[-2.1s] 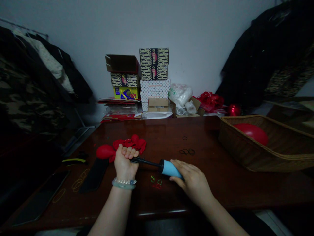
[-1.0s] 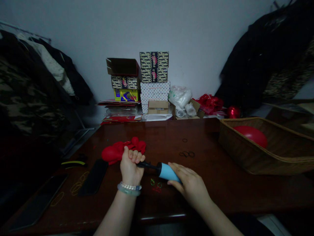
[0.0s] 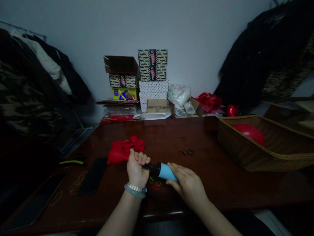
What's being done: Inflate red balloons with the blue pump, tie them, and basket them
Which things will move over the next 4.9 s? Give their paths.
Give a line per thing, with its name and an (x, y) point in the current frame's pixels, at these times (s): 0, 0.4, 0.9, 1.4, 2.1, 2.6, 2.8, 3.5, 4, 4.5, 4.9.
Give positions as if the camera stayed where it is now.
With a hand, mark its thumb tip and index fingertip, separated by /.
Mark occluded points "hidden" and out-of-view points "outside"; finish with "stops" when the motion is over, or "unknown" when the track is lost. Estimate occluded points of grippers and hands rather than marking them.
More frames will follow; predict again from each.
red balloon: (116, 155) (113, 154) (102, 154) (114, 156) (105, 154) (102, 154) (108, 155) (112, 155) (97, 155) (107, 156) (113, 155)
left hand: (134, 147)/(136, 160) (131, 145)/(133, 159) (122, 145)/(123, 157) (134, 147)/(135, 161) (125, 144)/(126, 157) (121, 145)/(121, 157) (126, 146)/(127, 158) (131, 145)/(132, 159) (118, 144)/(118, 156) (125, 146)/(126, 159) (133, 146)/(134, 160)

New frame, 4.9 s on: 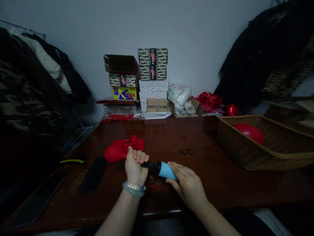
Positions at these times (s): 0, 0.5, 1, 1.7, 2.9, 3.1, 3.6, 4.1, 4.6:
blue hand pump: (166, 170) (165, 169) (166, 168) (165, 171) (170, 165) (172, 165) (168, 169) (164, 168) (169, 165)
red balloon: (114, 153) (113, 153) (102, 153) (113, 152) (97, 156) (101, 158) (114, 156) (109, 153) (94, 156)
left hand: (133, 145)/(134, 159) (133, 145)/(135, 159) (122, 143)/(124, 156) (132, 144)/(134, 158) (117, 145)/(118, 156) (119, 146)/(121, 158) (132, 146)/(135, 160) (127, 144)/(131, 159) (116, 144)/(116, 157)
right hand: (170, 177)/(167, 163) (168, 177)/(166, 162) (170, 176)/(168, 161) (168, 180)/(168, 164) (177, 170)/(172, 157) (177, 171)/(173, 158) (173, 174)/(169, 161) (169, 177)/(166, 161) (174, 172)/(170, 158)

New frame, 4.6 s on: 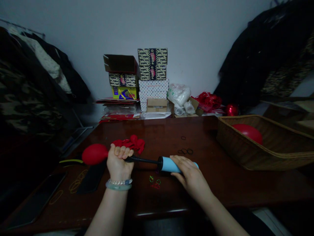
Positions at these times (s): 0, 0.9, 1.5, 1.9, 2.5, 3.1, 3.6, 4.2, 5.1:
blue hand pump: (169, 165) (166, 169) (166, 166) (170, 165) (167, 167) (164, 168) (169, 166) (168, 167) (163, 168)
red balloon: (94, 155) (115, 153) (101, 152) (89, 154) (104, 152) (108, 151) (91, 154) (104, 152) (108, 151)
left hand: (116, 143)/(116, 156) (135, 145)/(137, 160) (123, 142)/(125, 157) (111, 142)/(113, 157) (124, 143)/(126, 158) (129, 142)/(132, 158) (114, 141)/(115, 157) (125, 142)/(127, 158) (130, 142)/(132, 157)
right hand: (174, 172)/(170, 157) (172, 176)/(169, 162) (171, 175)/(168, 159) (176, 172)/(172, 158) (173, 174)/(170, 160) (169, 177)/(166, 161) (175, 173)/(171, 159) (173, 174)/(170, 160) (168, 178)/(166, 161)

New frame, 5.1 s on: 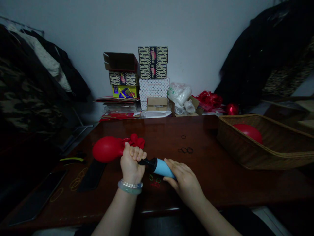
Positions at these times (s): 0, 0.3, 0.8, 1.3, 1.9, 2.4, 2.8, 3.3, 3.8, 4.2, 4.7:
blue hand pump: (162, 167) (165, 166) (171, 165) (167, 167) (164, 167) (171, 165) (167, 168) (164, 168) (168, 166) (168, 167) (166, 169)
red balloon: (106, 149) (100, 151) (96, 152) (108, 152) (104, 150) (97, 153) (109, 152) (106, 152) (91, 153) (100, 152) (113, 151)
left hand: (129, 141)/(131, 156) (122, 141)/(124, 154) (117, 142)/(118, 155) (129, 143)/(130, 157) (126, 142)/(129, 156) (119, 143)/(120, 156) (130, 144)/(132, 158) (130, 142)/(133, 158) (114, 142)/(116, 155) (123, 143)/(125, 156) (136, 144)/(137, 159)
right hand: (167, 177)/(165, 160) (170, 176)/(167, 159) (176, 173)/(172, 158) (173, 174)/(169, 160) (169, 176)/(166, 160) (177, 171)/(173, 159) (173, 174)/(169, 161) (170, 175)/(167, 161) (174, 173)/(171, 159) (173, 174)/(170, 161) (170, 177)/(167, 163)

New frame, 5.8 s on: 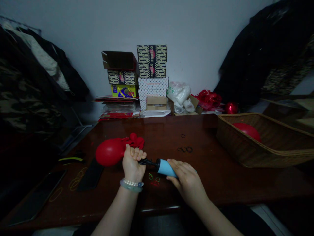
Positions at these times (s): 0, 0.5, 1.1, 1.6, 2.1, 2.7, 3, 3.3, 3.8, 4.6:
blue hand pump: (165, 167) (164, 167) (167, 166) (168, 166) (161, 176) (162, 185) (160, 174) (167, 160) (160, 158) (163, 159)
red balloon: (110, 152) (109, 151) (102, 154) (102, 158) (106, 163) (104, 165) (101, 164) (103, 149) (113, 150) (104, 151)
left hand: (130, 143)/(131, 156) (131, 142)/(134, 157) (123, 144)/(123, 155) (122, 146)/(123, 158) (128, 152)/(130, 167) (128, 154)/(128, 170) (124, 151)/(123, 164) (123, 141)/(123, 150) (129, 141)/(131, 152) (121, 142)/(121, 151)
right hand: (171, 175)/(167, 160) (168, 175)/(166, 160) (173, 174)/(169, 159) (173, 174)/(170, 160) (166, 184)/(163, 168) (165, 198)/(164, 174) (166, 186)/(164, 165) (173, 168)/(169, 153) (166, 164)/(162, 151) (169, 167)/(165, 153)

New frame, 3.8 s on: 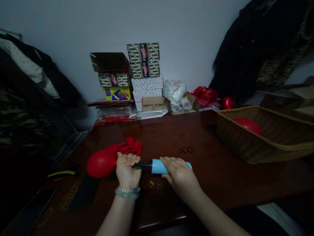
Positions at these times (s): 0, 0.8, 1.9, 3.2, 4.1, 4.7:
red balloon: (102, 164) (91, 165) (88, 164) (93, 163) (100, 163) (89, 163)
left hand: (121, 151)/(124, 164) (113, 152)/(112, 163) (112, 150)/(113, 163) (117, 150)/(118, 163) (124, 151)/(125, 165) (114, 149)/(114, 163)

